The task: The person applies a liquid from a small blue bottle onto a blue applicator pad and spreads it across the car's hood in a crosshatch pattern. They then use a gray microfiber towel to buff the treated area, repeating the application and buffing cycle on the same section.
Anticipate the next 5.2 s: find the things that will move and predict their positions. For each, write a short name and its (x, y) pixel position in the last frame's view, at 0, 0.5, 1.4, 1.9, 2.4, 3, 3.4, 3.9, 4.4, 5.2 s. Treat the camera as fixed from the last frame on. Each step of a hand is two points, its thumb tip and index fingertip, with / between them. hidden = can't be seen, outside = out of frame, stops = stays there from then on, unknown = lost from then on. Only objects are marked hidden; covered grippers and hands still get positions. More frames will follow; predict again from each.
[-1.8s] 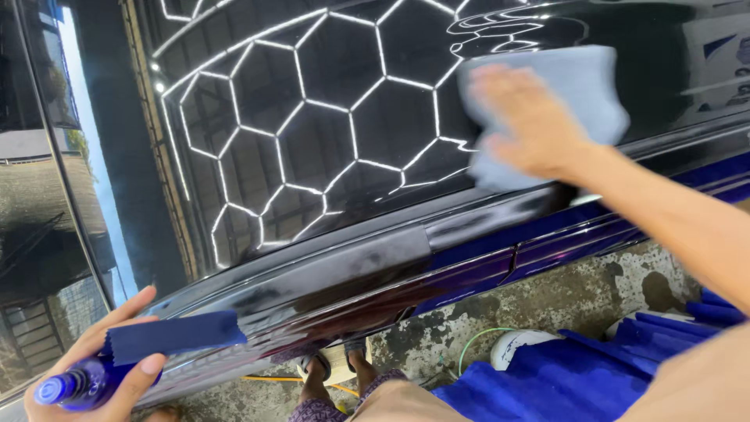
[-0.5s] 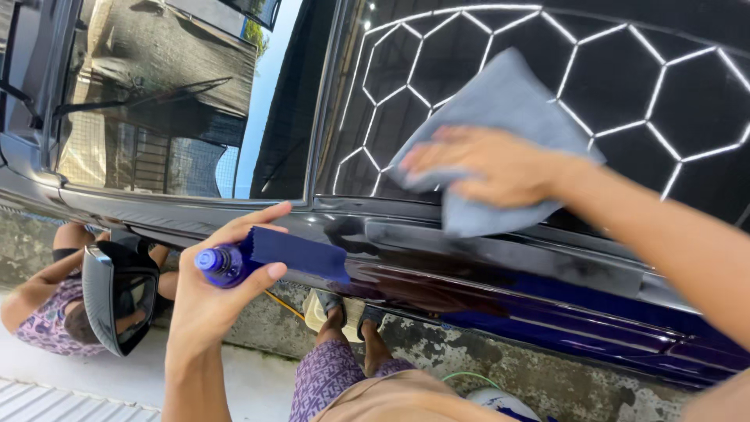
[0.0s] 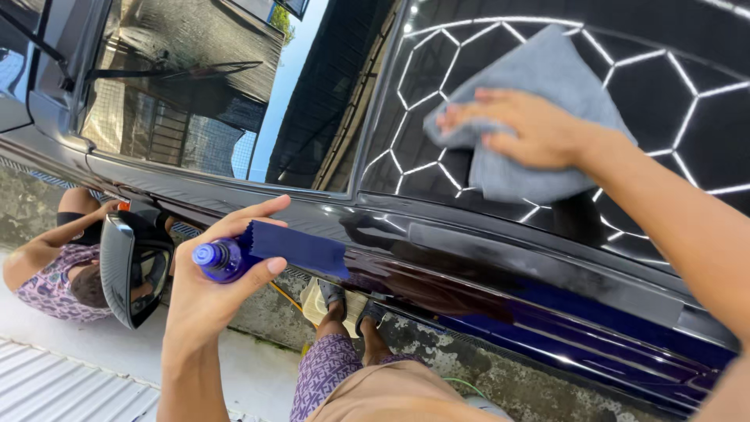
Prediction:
gray microfiber towel: (533, 117) (437, 146) (493, 22) outside outside outside (596, 160) (658, 140) outside outside
small blue bottle: (219, 258) (189, 262) (236, 245) (226, 229) (217, 215) (215, 183) (286, 160) (291, 149) (266, 154) (220, 165)
blue cloth-wrapped applicator pad: (298, 250) (271, 248) (303, 235) (261, 228) (281, 223) (280, 195) (355, 180) (345, 178) (325, 176) (289, 173)
left hand: (287, 265)/(282, 233) (259, 269)/(253, 232) (288, 247)/(285, 219) (248, 225)/(245, 200) (264, 224)/(266, 200) (270, 193)/(273, 171) (334, 186)/(340, 159) (327, 178)/(334, 147) (282, 168)/(287, 137) (270, 178)/(271, 156)
right hand: (452, 149)/(406, 138) (393, 185)/(356, 172) (435, 4)/outside unknown

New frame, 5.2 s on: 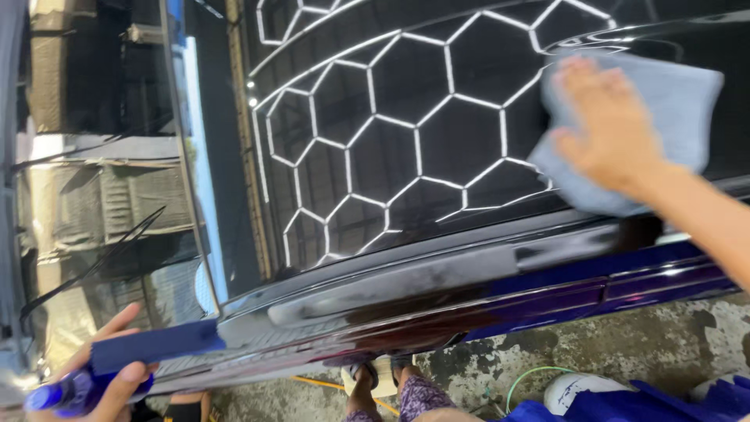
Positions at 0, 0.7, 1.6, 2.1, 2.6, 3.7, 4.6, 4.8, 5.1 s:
gray microfiber towel: (630, 129) (479, 170) (266, 238) (264, 61) (530, 5) (367, 194) (503, 163) (641, 122) (618, 137)
small blue bottle: (70, 393) (102, 410) outside hidden hidden (134, 395) (181, 385) (171, 405) outside
blue cloth-wrapped applicator pad: (156, 346) (188, 359) outside outside (138, 399) (209, 362) (248, 354) (212, 381) (212, 401)
left hand: (133, 367)/(129, 344) (174, 385)/(163, 351) outside outside/(101, 421) (126, 402)/(123, 375) (192, 377)/(185, 339) (228, 372)/(222, 342) (202, 389)/(196, 360) (203, 412)/(193, 377)
right hand: (549, 140)/(552, 81) (437, 197)/(417, 140) (249, 307)/(214, 312) (202, 82)/(196, 44) outside (323, 238)/(303, 181) (468, 179)/(462, 120) (588, 144)/(580, 80) (556, 156)/(555, 96)

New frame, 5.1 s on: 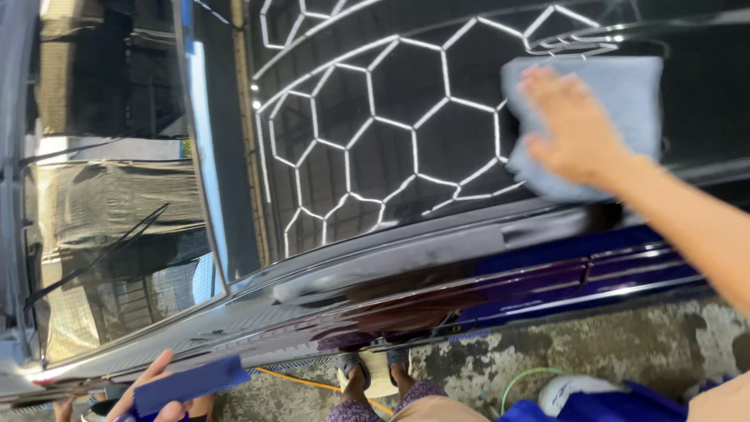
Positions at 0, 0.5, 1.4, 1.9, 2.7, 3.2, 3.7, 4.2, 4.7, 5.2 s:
gray microfiber towel: (584, 123) (246, 210) (112, 298) (130, 279) stops
small blue bottle: (129, 418) outside outside outside outside outside outside outside outside outside
blue cloth-wrapped applicator pad: (190, 383) outside outside outside outside outside outside outside outside outside
left hand: (180, 393)/(172, 360) outside outside outside outside outside outside outside outside outside
right hand: (528, 143)/(526, 85) (195, 265)/(171, 220) (159, 256)/(132, 253) outside outside outside outside outside outside outside

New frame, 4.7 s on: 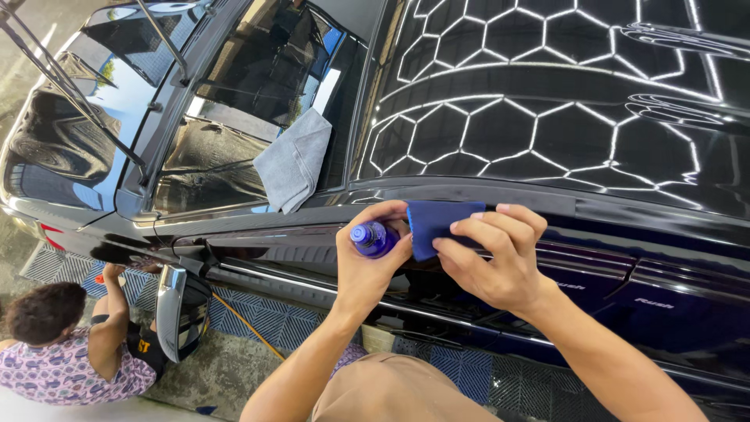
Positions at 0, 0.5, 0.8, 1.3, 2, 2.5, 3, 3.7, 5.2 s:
small blue bottle: (370, 238) (368, 238) (369, 245) (362, 239) (363, 230) (366, 230) (387, 218) (426, 183) (415, 196)
blue cloth-wrapped applicator pad: (443, 227) (444, 234) (437, 239) (415, 221) (404, 221) (421, 228) (440, 219) (448, 211) (634, 71)
left hand: (417, 235)/(408, 206) (414, 239)/(408, 209) (413, 251)/(409, 222) (396, 241)/(390, 193) (402, 225)/(400, 218) (405, 233)/(402, 220) (407, 223)/(408, 191) (405, 199)/(434, 160) (426, 209)/(418, 184)
right hand: (438, 247)/(438, 244) (439, 267)/(444, 262) (452, 257)/(449, 231) (416, 231)/(419, 199) (411, 234)/(418, 206) (437, 219)/(424, 212) (455, 218)/(435, 199) (461, 210)/(455, 195) (631, 73)/(637, 68)

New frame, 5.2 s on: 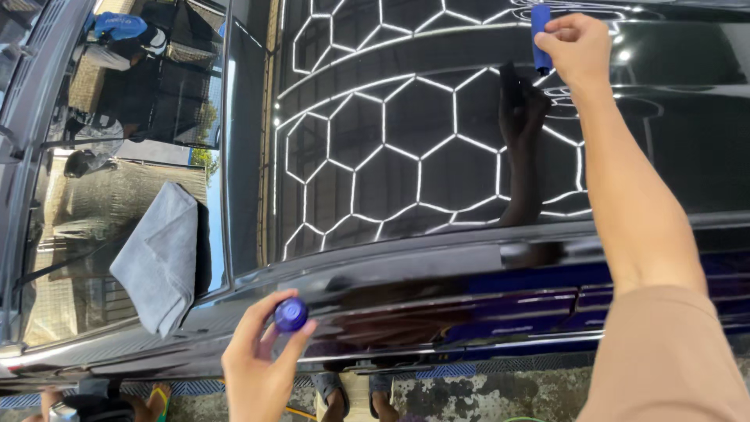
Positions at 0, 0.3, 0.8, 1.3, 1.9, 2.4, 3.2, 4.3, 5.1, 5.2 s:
small blue bottle: (291, 314) (252, 321) (215, 319) (142, 365) (148, 338) (160, 326) (210, 284) (262, 268) (243, 262) (226, 272)
blue cloth-wrapped applicator pad: (541, 38) (513, 15) (406, 10) (221, 61) (212, 240) (247, 172) (303, 63) (429, 143) (469, 82) (477, 22)
left hand: (310, 327)/(291, 295) (274, 324)/(251, 298) (235, 326)/(211, 299) (166, 364)/(132, 345) (167, 340)/(140, 318) (184, 328)/(153, 305) (233, 286)/(204, 260) (283, 274)/(257, 247) (264, 267)/(239, 243) (251, 276)/(227, 251)
right hand: (537, 43)/(544, 33) (517, 22)/(522, 13) (410, 23)/(414, 14) (232, 63)/(226, 56) (229, 241)/(220, 236) unknown

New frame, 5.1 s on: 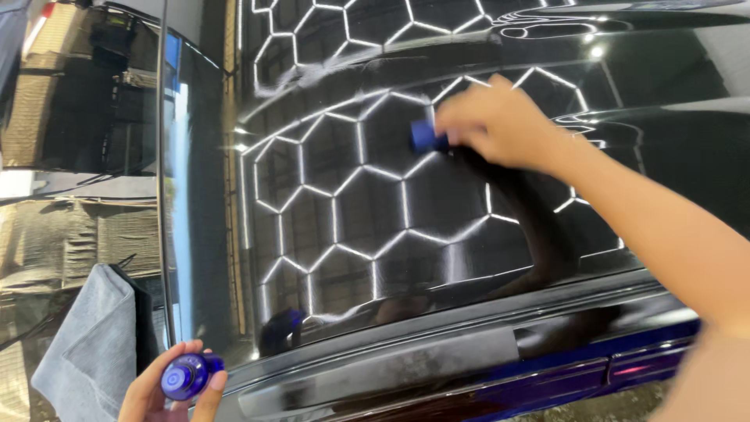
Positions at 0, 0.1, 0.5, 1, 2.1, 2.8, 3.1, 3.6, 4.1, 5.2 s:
small blue bottle: (187, 375) (168, 388) (138, 387) (102, 403) outside outside outside outside outside outside
blue cloth-wrapped applicator pad: (431, 136) (432, 66) (464, 283) (478, 78) (238, 71) (143, 304) (175, 388) (507, 287) (343, 331) (209, 56)
left hand: (216, 373)/(180, 351) (202, 383)/(168, 360) (172, 380)/(134, 366) (134, 386)/(103, 369) outside outside outside outside outside outside
right hand: (455, 138)/(446, 138) (439, 79)/(433, 70) (490, 268)/(476, 268) (492, 89)/(488, 82) (248, 83)/(249, 74) (167, 305)/(155, 305) (198, 393)/(184, 391) (520, 301)/(510, 287) (366, 343)/(350, 330) (223, 76)/(223, 66)

